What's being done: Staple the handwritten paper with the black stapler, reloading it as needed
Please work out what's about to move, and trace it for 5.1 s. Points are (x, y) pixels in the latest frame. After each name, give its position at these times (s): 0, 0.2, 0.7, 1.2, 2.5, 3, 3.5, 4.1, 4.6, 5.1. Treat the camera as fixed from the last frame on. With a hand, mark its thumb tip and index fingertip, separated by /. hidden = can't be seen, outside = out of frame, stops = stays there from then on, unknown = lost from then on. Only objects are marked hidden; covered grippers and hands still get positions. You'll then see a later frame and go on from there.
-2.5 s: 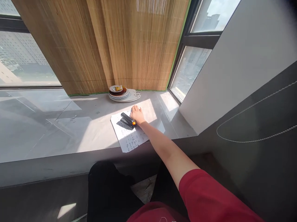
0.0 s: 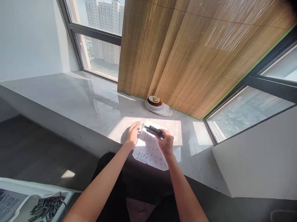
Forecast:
black stapler: (155, 131) (145, 131) (144, 133) (155, 134) (155, 137) (155, 137) (155, 137) (154, 133) (155, 129) (156, 129)
left hand: (137, 124)/(140, 121) (128, 122)/(138, 120) (131, 123)/(136, 122) (131, 123)/(137, 123) (134, 123)/(135, 126) (135, 114)/(134, 111) unknown
right hand: (157, 133)/(156, 131) (151, 138)/(144, 135) (149, 139)/(141, 136) (153, 133)/(157, 130) (177, 124)/(177, 126) (178, 127)/(177, 127) (175, 123)/(174, 124) (157, 135)/(154, 130) (158, 131)/(155, 125) (157, 131)/(155, 125)

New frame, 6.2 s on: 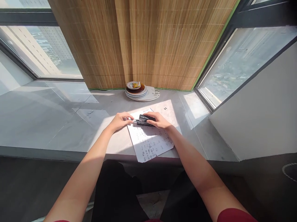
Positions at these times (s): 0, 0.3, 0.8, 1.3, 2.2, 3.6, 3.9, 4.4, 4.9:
black stapler: (145, 120) (143, 124) (144, 124) (145, 125) (146, 120) (154, 110) (163, 108) (160, 108) (160, 109)
handwritten white paper: (149, 137) (149, 137) (149, 137) (149, 137) (149, 137) (149, 137) (139, 136) stops
left hand: (134, 121)/(134, 120) (136, 125)/(136, 121) (137, 126)/(139, 122) (136, 123)/(137, 121) (137, 122)/(137, 119) (136, 119)/(139, 118) (135, 120)/(136, 121) (151, 119)/(155, 116) (152, 120)/(157, 116)
right hand: (146, 120)/(142, 116) (142, 121)/(142, 122) (142, 125)/(144, 125) (146, 131)/(145, 125) (146, 118)/(146, 119) (153, 113)/(152, 109) (164, 110)/(163, 105) (163, 110)/(158, 104) (162, 111)/(157, 104)

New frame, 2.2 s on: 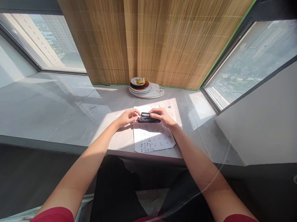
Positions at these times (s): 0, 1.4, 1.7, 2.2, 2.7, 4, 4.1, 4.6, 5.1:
black stapler: (148, 118) (158, 107) (167, 106) (164, 106) (163, 107) (161, 106) (161, 107) (159, 107) (158, 109)
handwritten white paper: (153, 131) (153, 131) (141, 135) (142, 133) stops
left hand: (140, 119)/(139, 117) (138, 116)/(142, 115) (137, 118)/(138, 119) (154, 117)/(158, 114) (155, 118)/(160, 114) (156, 119)/(160, 116) (157, 119)/(160, 116) (156, 119)/(159, 117) (156, 119)/(158, 119)
right hand: (149, 115)/(149, 116) (156, 111)/(156, 107) (168, 109)/(166, 104) (167, 109)/(162, 102) (166, 109)/(161, 102) (163, 106)/(156, 100) (163, 106)/(156, 101) (162, 107)/(155, 103) (163, 109)/(156, 105)

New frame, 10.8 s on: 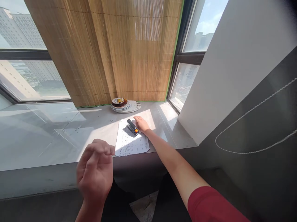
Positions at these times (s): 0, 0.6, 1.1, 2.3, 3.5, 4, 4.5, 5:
black stapler: (132, 128) (132, 128) (132, 124) (133, 122) (130, 120) (128, 122) (129, 120) (129, 127)
small strip of staples: (114, 156) (112, 131) (112, 121) stops
left hand: (106, 138)/(111, 140) (116, 119)/(115, 122) (119, 122)/(118, 124) (122, 122)/(124, 123) (117, 118)/(120, 120) (119, 119)/(121, 122) (119, 120)/(120, 121) (123, 121)/(120, 119)
right hand: (136, 122)/(132, 119) (136, 121)/(135, 123) (134, 125)/(132, 123) (135, 124)/(133, 121) (134, 123)/(132, 122) (132, 123)/(129, 127) (135, 123)/(133, 123) (129, 128)/(130, 123)

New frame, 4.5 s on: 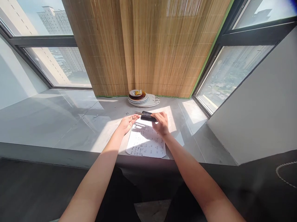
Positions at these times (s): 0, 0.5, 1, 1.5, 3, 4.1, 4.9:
black stapler: (148, 117) (146, 124) (145, 125) (145, 125) (148, 124) (149, 123) (150, 123)
small strip of staples: (127, 113) (127, 113) (127, 113) (127, 113) (138, 115) hidden hidden
small strip of staples: hidden (139, 114) (142, 119) (162, 113) (167, 117) stops
left hand: (135, 114)/(136, 115) (140, 116)/(136, 113) (144, 123)/(141, 119) (125, 115)/(128, 115) (139, 117)/(140, 117) (141, 122)/(142, 121) (143, 124)/(142, 123)
right hand: (152, 120)/(150, 120) (145, 125)/(147, 119) (144, 123)/(142, 123) (163, 116)/(161, 117) (147, 126)/(147, 123) (149, 125)/(148, 123) (150, 125)/(149, 121)

